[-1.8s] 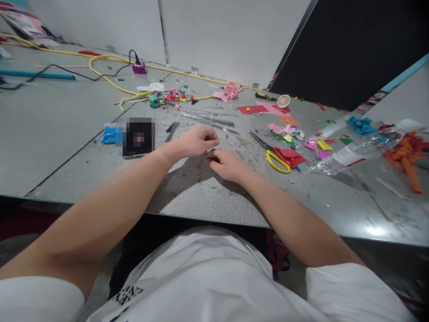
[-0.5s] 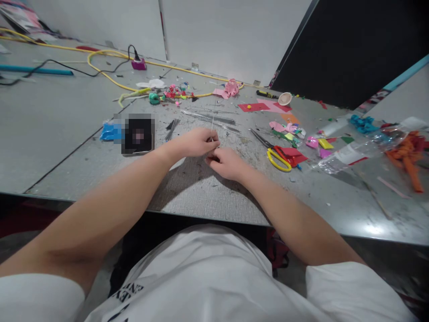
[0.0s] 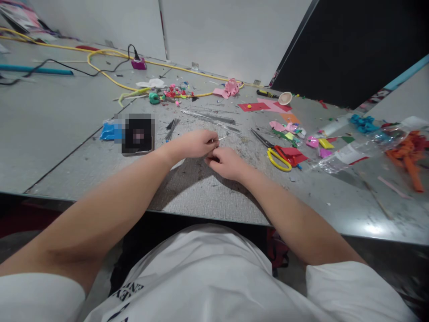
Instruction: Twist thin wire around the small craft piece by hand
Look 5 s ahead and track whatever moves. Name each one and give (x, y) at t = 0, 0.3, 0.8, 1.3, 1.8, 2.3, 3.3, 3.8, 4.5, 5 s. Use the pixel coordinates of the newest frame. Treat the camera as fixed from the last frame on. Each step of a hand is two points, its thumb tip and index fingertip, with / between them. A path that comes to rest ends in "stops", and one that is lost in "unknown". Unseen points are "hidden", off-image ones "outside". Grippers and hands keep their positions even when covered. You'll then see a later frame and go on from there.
thin silver wire with small craft piece: (217, 143) (215, 148) (216, 138) (216, 129) (215, 130) (213, 137) (212, 145) (212, 146) (216, 143) (215, 143)
left hand: (217, 145)/(213, 150) (219, 145)/(214, 150) (220, 119)/(216, 128) (222, 119)/(221, 127) (226, 115)/(223, 124) (224, 123)/(222, 131) (222, 139)/(216, 144) (221, 139)/(215, 145) (220, 141)/(216, 147) (222, 140)/(221, 146)

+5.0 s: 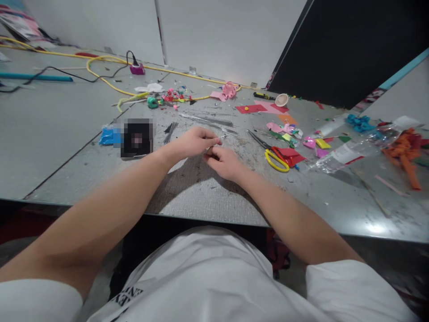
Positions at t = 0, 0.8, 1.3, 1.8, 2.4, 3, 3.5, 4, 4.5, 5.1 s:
left hand: (220, 143)/(219, 148) (222, 139)/(221, 146) (221, 140)/(220, 147) (222, 143)/(217, 151) (222, 143)/(220, 151) (223, 144)/(221, 151) (223, 146)/(220, 153) (222, 146)/(218, 153) (220, 145)/(214, 154) (220, 144)/(212, 154)

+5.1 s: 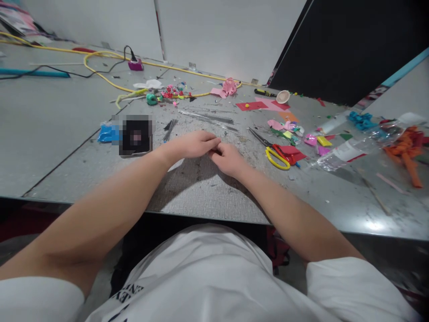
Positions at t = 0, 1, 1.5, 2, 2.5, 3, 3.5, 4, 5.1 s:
thin silver wire with small craft piece: (214, 148) (212, 148) (215, 143) (216, 137) (212, 140) (215, 139) (215, 140) stops
left hand: (220, 141)/(212, 151) (219, 141)/(215, 146) (224, 137)/(214, 142) (223, 133)/(211, 139) (220, 132)/(212, 137) (222, 132)/(213, 138) (219, 132)/(212, 139) (222, 134)/(213, 140) (224, 137)/(212, 143)
right hand: (207, 152)/(208, 158) (207, 151)/(211, 157) (214, 147)/(215, 150) (213, 144)/(210, 146) (211, 143)/(212, 149) (215, 144)/(219, 149) (214, 145)/(218, 150) (216, 145)/(217, 149) (215, 147)/(219, 152)

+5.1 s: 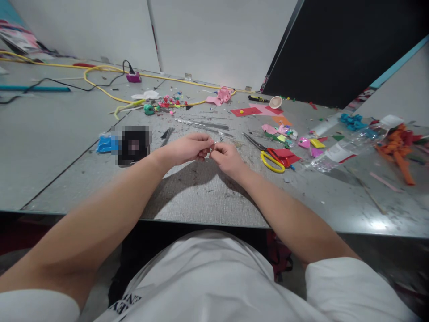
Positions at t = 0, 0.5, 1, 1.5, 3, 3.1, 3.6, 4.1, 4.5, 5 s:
left hand: (219, 143)/(208, 150) (218, 145)/(210, 151) (218, 147)/(209, 153) (217, 148)/(209, 155) (215, 150)/(206, 155) (215, 151)/(206, 155) (215, 151)/(206, 156) stops
right hand: (210, 153)/(215, 158) (210, 152)/(210, 157) (209, 153)/(206, 157) (208, 155)/(204, 158) (207, 156)/(206, 161) (207, 156)/(206, 161) (205, 157)/(202, 160) (204, 160)/(203, 162) stops

